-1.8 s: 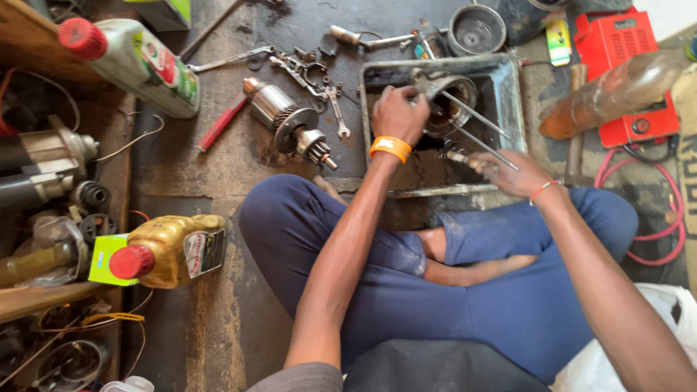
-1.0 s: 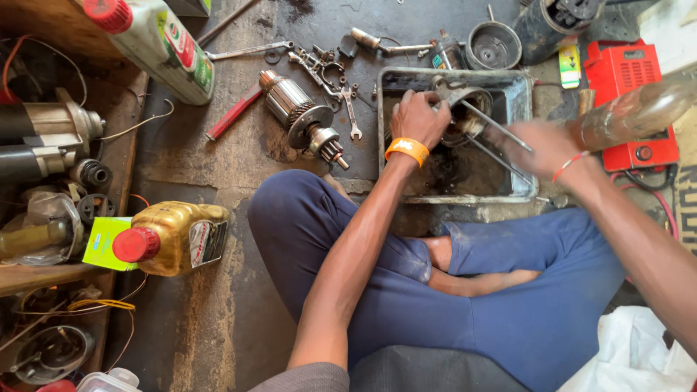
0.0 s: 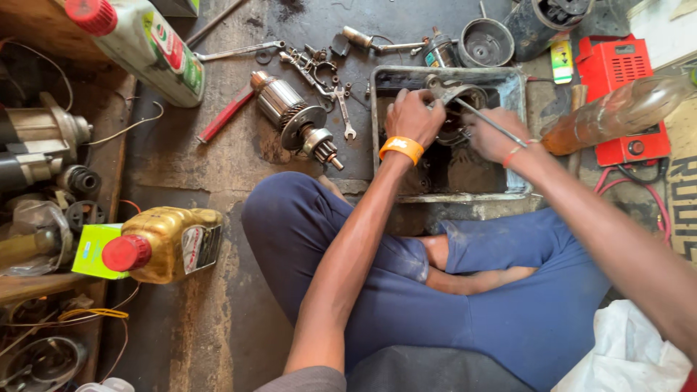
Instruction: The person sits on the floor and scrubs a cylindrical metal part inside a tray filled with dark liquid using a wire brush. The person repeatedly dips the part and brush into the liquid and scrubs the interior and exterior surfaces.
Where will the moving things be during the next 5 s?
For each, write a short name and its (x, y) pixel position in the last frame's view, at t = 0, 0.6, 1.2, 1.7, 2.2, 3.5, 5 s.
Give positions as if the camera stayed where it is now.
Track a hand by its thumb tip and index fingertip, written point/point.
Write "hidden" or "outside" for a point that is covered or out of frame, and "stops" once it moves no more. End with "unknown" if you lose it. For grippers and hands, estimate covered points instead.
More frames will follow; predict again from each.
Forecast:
small wire brush: (468, 128) (460, 136) (450, 142) (447, 145) (452, 141) (453, 140) (545, 182)
left hand: (440, 99)/(432, 94) (438, 101)/(432, 96) (442, 100)/(433, 94) (439, 104)/(434, 97) (439, 103)/(434, 97) (448, 102)/(438, 98) (469, 97)/(468, 75)
right hand: (473, 132)/(471, 128) (464, 139)/(463, 132) (468, 149)/(465, 145) (449, 149)/(448, 153) (449, 136)/(446, 139) (455, 145)/(460, 146) (558, 201)/(552, 182)

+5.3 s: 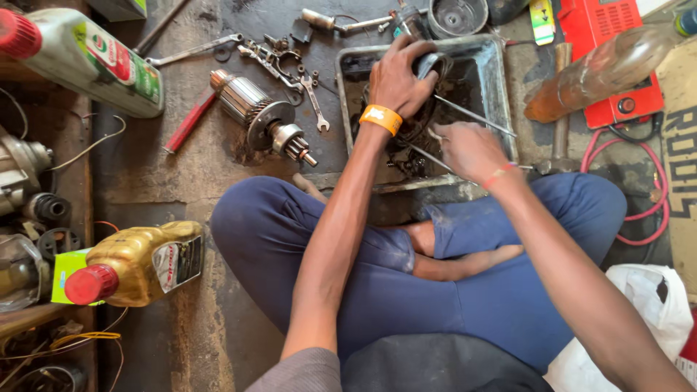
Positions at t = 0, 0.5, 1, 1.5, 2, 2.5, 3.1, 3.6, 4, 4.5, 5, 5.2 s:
metal starter motor housing with two long bolts: (416, 96) (417, 96) (419, 95) (417, 96) (422, 90) (424, 91) (430, 94) (427, 90) (428, 88) (437, 87) stops
small wire brush: (438, 136) (419, 139) (431, 147) (439, 150) (441, 145) (426, 144) (429, 132) (478, 138) (473, 152) (473, 129) (442, 109) (440, 138)
left hand: (434, 72)/(432, 47) (436, 76)/(434, 51) (439, 73)/(437, 52) (440, 76)/(436, 54) (440, 77)/(408, 25) (413, 142)/(410, 128) (416, 108)/(401, 66) (400, 105)/(389, 55) (407, 113)/(387, 63) (403, 126)/(393, 60) stops
right hand: (446, 144)/(436, 128) (421, 144)/(416, 137) (435, 155)/(421, 141) (447, 160)/(433, 143) (445, 152)/(435, 134) (440, 147)/(427, 134) (437, 140)/(427, 136) (501, 159)/(482, 130) (476, 160)/(467, 148) (486, 144)/(476, 127) (449, 132)/(438, 120) (445, 147)/(434, 142)

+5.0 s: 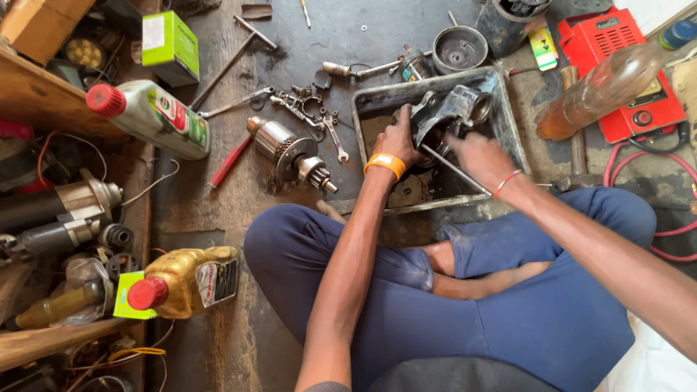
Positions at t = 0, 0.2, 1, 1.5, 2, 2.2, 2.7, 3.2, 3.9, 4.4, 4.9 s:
metal starter motor housing with two long bolts: (444, 118) (445, 121) (443, 122) (444, 122) (446, 118) (448, 122) (444, 123) (447, 122) (418, 129) (421, 132) (429, 117)
small wire brush: (451, 139) (452, 165) (458, 155) (449, 156) (440, 157) (444, 163) (441, 157) (454, 146) (509, 173) (504, 186) (479, 176)
left hand: (423, 156)/(407, 105) (419, 155)/(407, 105) (415, 153)/(409, 107) (414, 152)/(408, 107) (413, 151)/(406, 104) (413, 151)/(406, 104) (412, 151)/(408, 107) (415, 150)/(409, 105) (403, 139)/(369, 120) (413, 117)/(387, 113) (428, 126)/(390, 97)
right hand: (459, 159)/(449, 149) (457, 173)/(447, 169) (470, 162)/(454, 150) (459, 167)/(444, 153) (447, 164)/(440, 160) (452, 161)/(435, 154) (453, 163)/(441, 155) (459, 154)/(447, 141) (517, 187)/(505, 168) (519, 202)/(506, 186) (485, 186)/(481, 176)

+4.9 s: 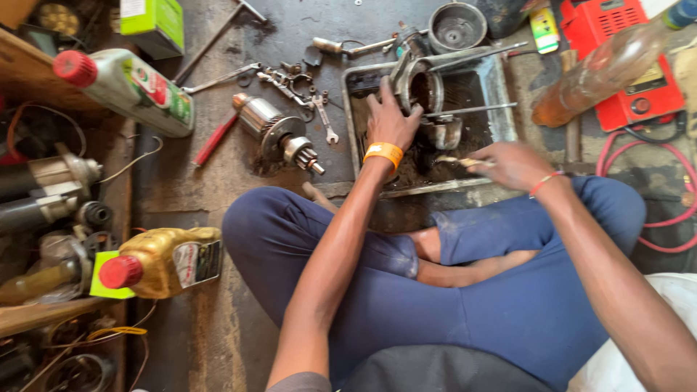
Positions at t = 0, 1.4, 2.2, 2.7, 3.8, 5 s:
metal starter motor housing with two long bolts: (423, 100) (416, 118) (414, 113) (417, 119) stops
small wire brush: (470, 162) (467, 154) (440, 102) (433, 126) (454, 148) (464, 167)
left hand: (421, 109)/(383, 77) (419, 93)/(411, 73) (414, 89)/(409, 68) (418, 97)/(413, 71) (422, 95)/(414, 75) (425, 94)/(400, 80)
right hand: (476, 172)/(473, 163) (480, 163)/(483, 155) (450, 98)/(442, 99) (448, 133)/(437, 127) (456, 153)/(441, 142) (486, 182)/(469, 165)

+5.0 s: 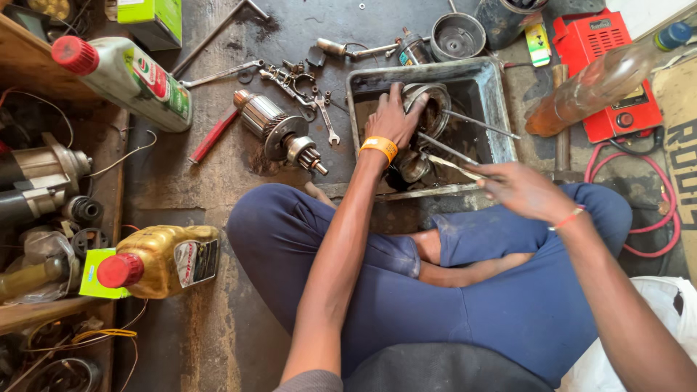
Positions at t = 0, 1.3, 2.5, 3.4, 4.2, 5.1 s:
metal starter motor housing with two long bolts: (420, 123) (410, 109) (419, 118) (427, 119) (428, 121) (417, 125)
small wire brush: (463, 171) (426, 159) (427, 151) (434, 155) (442, 155) (459, 155)
left hand: (426, 98)/(400, 83) (388, 78)/(373, 77) (414, 88)/(396, 80) (414, 91)/(399, 82) (417, 99)/(404, 86) (397, 99)/(388, 90)
right hand: (484, 186)/(467, 169) (442, 163)/(434, 160) (446, 163)/(432, 154) (454, 165)/(442, 156) (458, 165)/(436, 150) (472, 166)/(464, 156)

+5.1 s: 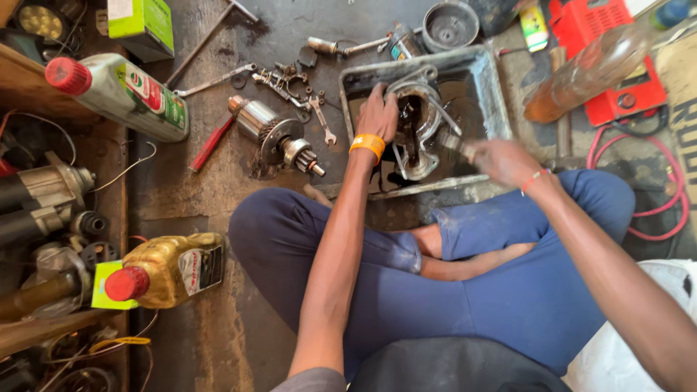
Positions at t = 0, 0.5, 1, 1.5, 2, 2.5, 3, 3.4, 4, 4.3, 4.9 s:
small wire brush: (460, 146) (433, 152) (422, 142) (423, 158) (427, 164) (432, 163) (427, 160) (427, 160) (417, 158) (420, 180) (424, 178)
left hand: (392, 92)/(383, 82) (392, 92)/(384, 82) (396, 103)/(391, 87) (397, 105)/(391, 88) (400, 105)/(391, 87) (399, 105)/(391, 85) (398, 107)/(390, 88) (399, 106)/(391, 86) (391, 104)/(386, 86) (387, 106)/(379, 89) (386, 116)/(374, 105)
right hand: (474, 157)/(465, 146) (436, 162)/(431, 146) (430, 160)/(435, 151) (431, 177)/(431, 171) (430, 184)/(430, 184) (431, 179)/(433, 179) (428, 171)/(431, 176) (432, 177)/(430, 174) (429, 175)/(429, 176) (424, 182)/(420, 179) (432, 180)/(429, 181)

